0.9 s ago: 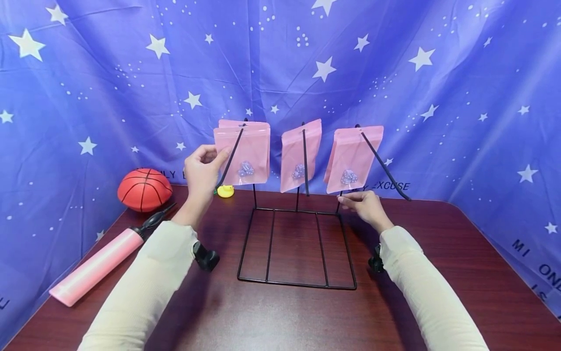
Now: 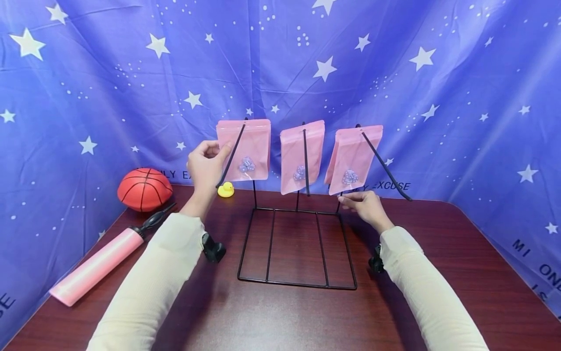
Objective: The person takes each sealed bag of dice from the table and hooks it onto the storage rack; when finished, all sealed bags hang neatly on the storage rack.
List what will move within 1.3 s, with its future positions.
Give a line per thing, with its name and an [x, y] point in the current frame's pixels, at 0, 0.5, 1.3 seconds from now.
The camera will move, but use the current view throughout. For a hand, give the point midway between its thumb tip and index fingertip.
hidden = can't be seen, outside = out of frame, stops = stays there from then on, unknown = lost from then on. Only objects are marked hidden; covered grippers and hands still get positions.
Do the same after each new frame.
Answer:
left hand: [230, 144] [227, 148] [218, 170]

